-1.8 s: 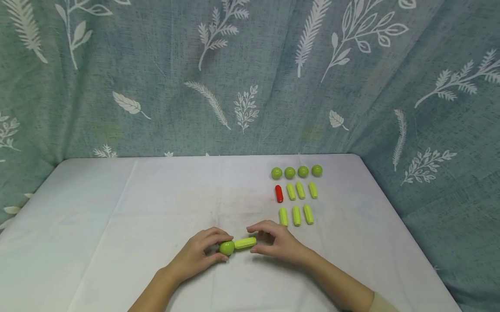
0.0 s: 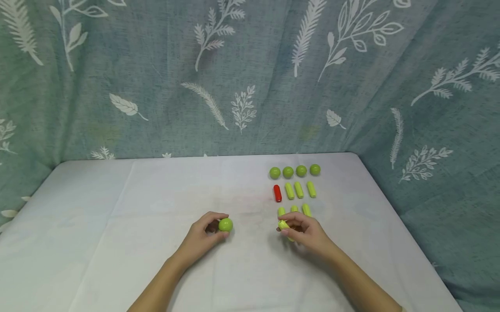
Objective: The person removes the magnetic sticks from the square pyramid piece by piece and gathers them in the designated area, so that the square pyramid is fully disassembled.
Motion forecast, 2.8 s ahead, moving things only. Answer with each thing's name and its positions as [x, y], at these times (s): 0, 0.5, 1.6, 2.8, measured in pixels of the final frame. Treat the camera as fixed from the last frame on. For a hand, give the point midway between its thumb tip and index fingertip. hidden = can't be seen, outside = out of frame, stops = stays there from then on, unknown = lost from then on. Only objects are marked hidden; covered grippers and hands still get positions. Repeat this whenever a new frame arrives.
green magnetic ball: [226, 225] [234, 210] [259, 174] [260, 173]
lime green magnetic stick: [287, 230] [311, 217] [320, 211] [320, 211]
left hand: [220, 226] [228, 209] [252, 173] [252, 170]
right hand: [271, 226] [298, 210] [307, 204] [307, 205]

